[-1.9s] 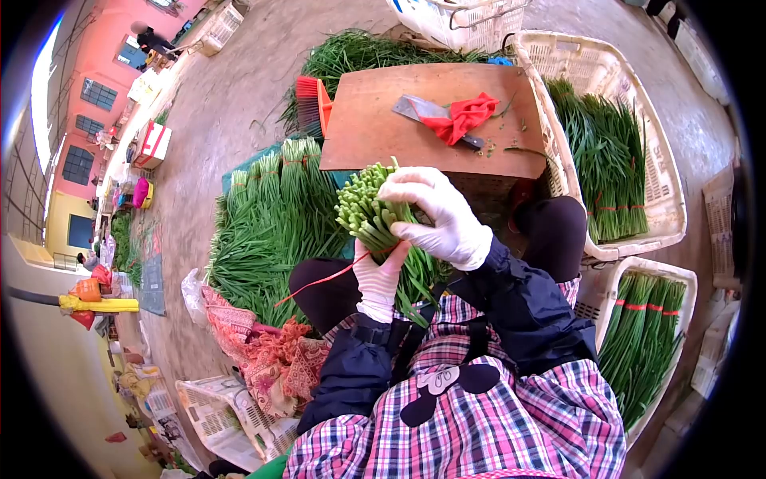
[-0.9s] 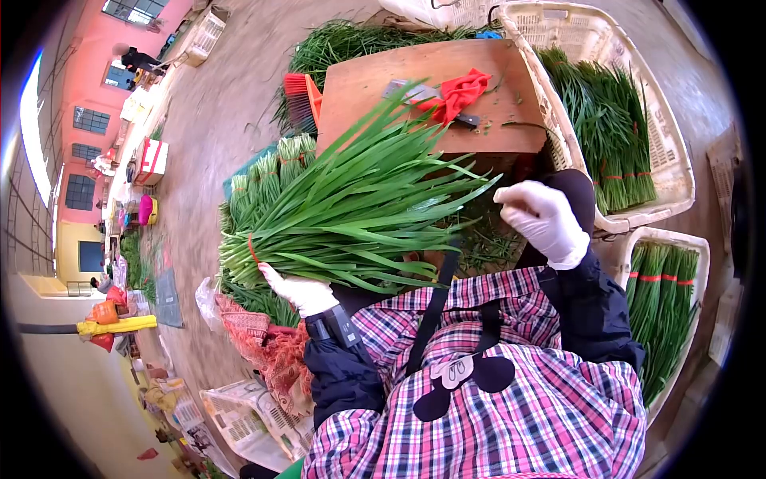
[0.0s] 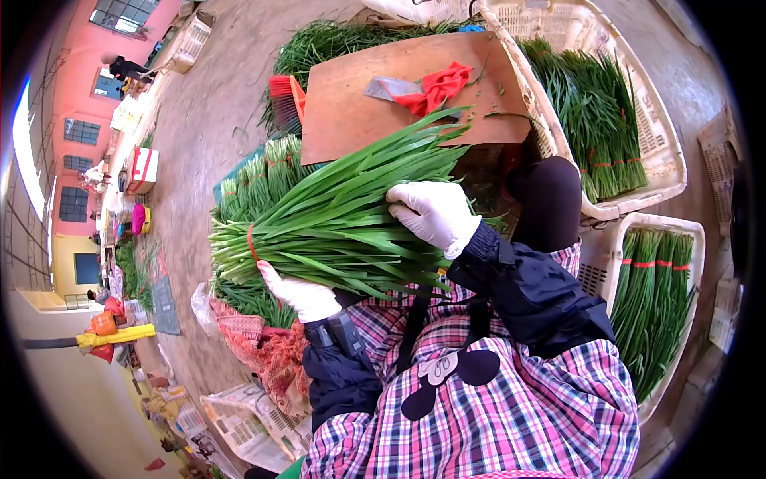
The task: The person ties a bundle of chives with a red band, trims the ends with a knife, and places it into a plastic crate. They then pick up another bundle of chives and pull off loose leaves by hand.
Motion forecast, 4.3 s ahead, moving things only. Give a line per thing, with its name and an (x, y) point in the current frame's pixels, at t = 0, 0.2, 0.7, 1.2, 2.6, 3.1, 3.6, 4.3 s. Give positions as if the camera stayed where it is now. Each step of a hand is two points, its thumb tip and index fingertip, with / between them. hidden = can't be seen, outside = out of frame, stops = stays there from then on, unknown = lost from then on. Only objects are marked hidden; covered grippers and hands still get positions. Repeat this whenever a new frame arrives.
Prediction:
bundle of green chives tied with a red band: (335, 218) (334, 219) (323, 225) (329, 234) (326, 211) (325, 222) (311, 211) (305, 209)
left hand: (257, 263)/(271, 231) (258, 261)/(272, 231) (255, 262)/(268, 227) (266, 262)/(278, 228) (244, 277)/(256, 252) (244, 277)/(251, 249) (234, 275)/(247, 253) (232, 279)/(246, 257)
right hand: (395, 210)/(394, 198) (400, 199)/(399, 192) (370, 233)/(370, 215) (385, 173)/(387, 173) (446, 177)/(441, 170) (382, 204)/(387, 200) (460, 200)/(449, 193) (433, 227)/(436, 228)

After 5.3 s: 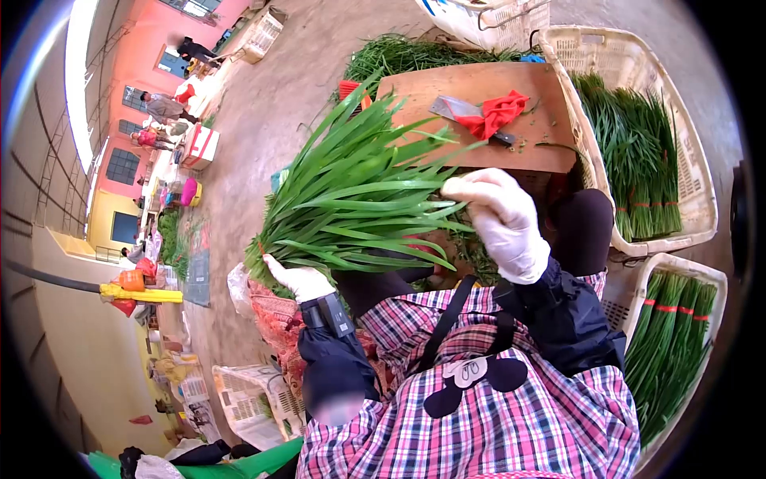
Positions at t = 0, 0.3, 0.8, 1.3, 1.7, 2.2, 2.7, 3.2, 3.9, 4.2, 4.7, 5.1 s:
bundle of green chives tied with a red band: (347, 201) (354, 198) (357, 201) (348, 188) (362, 184) (368, 193) (369, 193) (363, 195) (335, 203) (333, 183) (412, 124) (437, 131)
left hand: (262, 255)/(278, 235) (263, 254)/(278, 230) (271, 249)/(289, 226) (263, 221)/(278, 194) (273, 218)/(287, 190) (281, 226)/(294, 196) (283, 234)/(291, 206) (279, 241)/(293, 209) (265, 240)/(280, 199) (321, 225)/(300, 179) (414, 210)/(440, 188) (412, 210)/(402, 186)
right hand: (472, 208)/(450, 194) (416, 220)/(409, 208) (396, 230)/(394, 221) (476, 238)/(465, 227) (413, 248)/(413, 237) (401, 254)/(413, 243) (448, 235)/(432, 224) (412, 209)/(411, 190) (446, 231)/(438, 231) (441, 192)/(400, 218) (442, 126)/(416, 136) (461, 148)/(445, 136)

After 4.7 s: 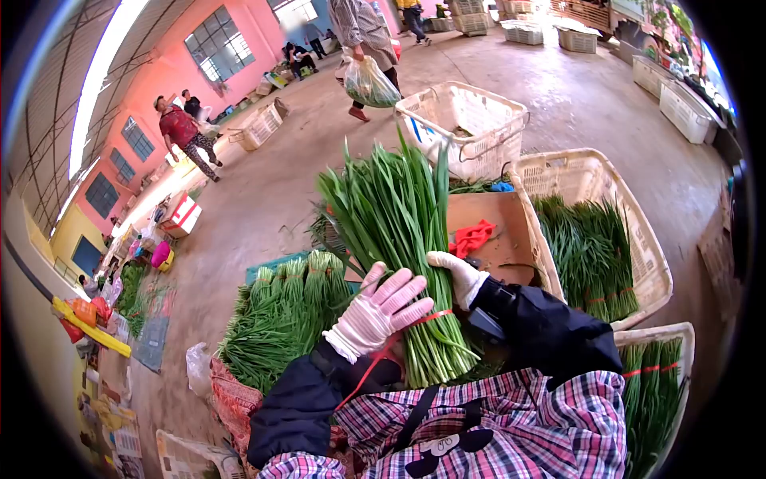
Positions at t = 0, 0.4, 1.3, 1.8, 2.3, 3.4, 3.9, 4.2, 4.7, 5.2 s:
bundle of green chives tied with a red band: (407, 251) (422, 257) (408, 261) (418, 259) (421, 262) (423, 271) (426, 269) (428, 267) (418, 271) (414, 273)
left hand: (405, 316)/(427, 300) (397, 318)/(388, 299) (417, 295)/(407, 280) (408, 279)/(414, 274) (415, 278)/(409, 270) (418, 296)/(412, 282) (417, 297)/(413, 281) (416, 298)/(410, 281) (411, 292)/(405, 279) (411, 293)/(405, 282)
right hand: (430, 255)/(408, 261) (439, 272)/(427, 261) (410, 285)/(416, 256) (427, 271)/(425, 263) (450, 270)/(460, 263) (446, 258)/(445, 244) (444, 260)/(446, 256) (447, 260)/(450, 259) (450, 285)/(446, 285) (433, 300)/(422, 291)

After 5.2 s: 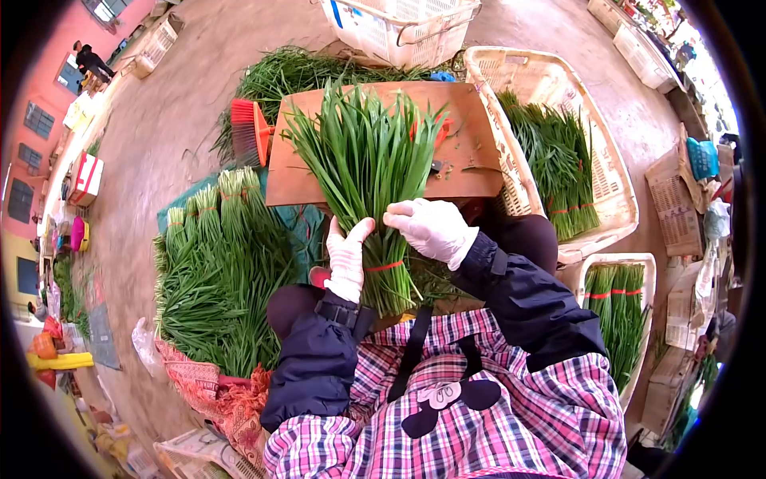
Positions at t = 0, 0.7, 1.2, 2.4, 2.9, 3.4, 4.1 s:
bundle of green chives tied with a red band: (369, 192) (364, 173) (371, 189) (371, 199) (372, 199) (371, 197) (382, 200)
left hand: (370, 221)/(357, 206) (380, 223)/(359, 199) (358, 217)/(358, 208) (366, 219)/(355, 207) (369, 219)/(361, 208) (376, 223)/(364, 204) (384, 227)/(374, 207)
right hand: (406, 231)/(389, 220) (372, 208)/(404, 148) (389, 194)/(400, 152) (393, 233)/(401, 226) (412, 215)/(411, 218) (412, 209)/(406, 183) (433, 158)/(427, 160)

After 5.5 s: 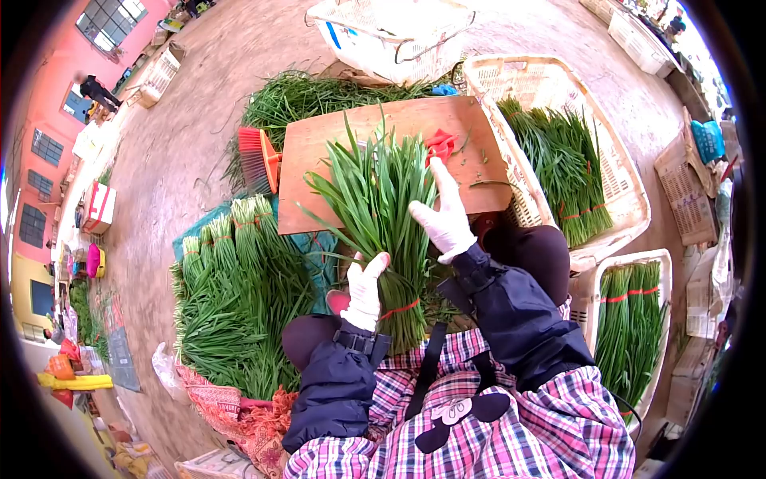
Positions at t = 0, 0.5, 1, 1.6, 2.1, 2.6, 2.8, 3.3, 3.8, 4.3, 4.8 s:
bundle of green chives tied with a red band: (385, 234) (391, 231) (403, 231) (399, 227) (385, 227) (391, 226) (389, 227) (389, 232) (392, 227) (390, 231) (398, 229)
right hand: (414, 208)/(432, 164) (398, 186)/(387, 177) (401, 188)/(404, 186) (451, 178)/(448, 174) (396, 241)/(422, 201) (415, 241)/(424, 203) (423, 223)/(444, 187) (395, 204)/(397, 194) (389, 223)/(390, 217) (400, 204)/(398, 207) (395, 194)/(392, 197)

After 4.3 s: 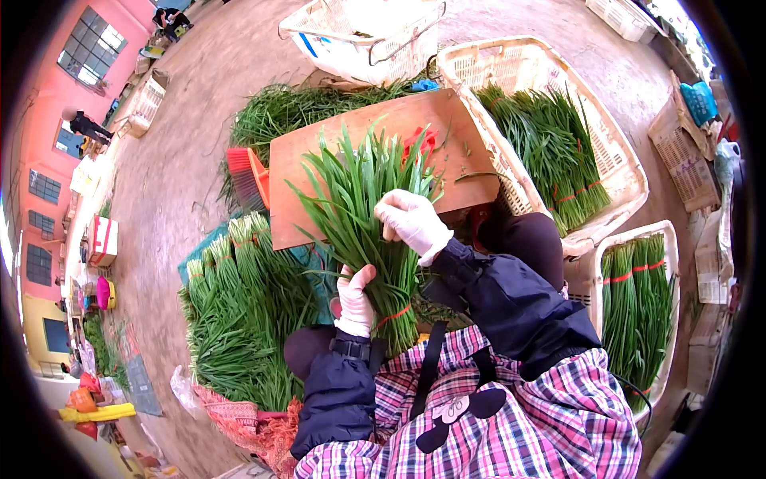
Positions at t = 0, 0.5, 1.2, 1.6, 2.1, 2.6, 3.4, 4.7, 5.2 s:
bundle of green chives tied with a red band: (373, 237) (380, 235) (362, 260) (405, 257) (406, 283) (414, 251) (459, 44) (527, 124) (531, 118)
left hand: (369, 270)/(365, 250) (375, 271)/(372, 250) (305, 254)/(325, 244) (331, 310)/(334, 306) (406, 296)/(350, 257) (336, 336)/(312, 311) (437, 63)/(425, 57) (529, 150)/(528, 139) (527, 151)/(528, 139)
right hand: (377, 211)/(376, 214) (371, 201)/(370, 204) (406, 271)/(390, 231) (412, 279)/(400, 208) (410, 272)/(395, 227) (451, 205)/(434, 199) (511, 63)/outside (538, 111)/(537, 96) (535, 122)/(537, 103)

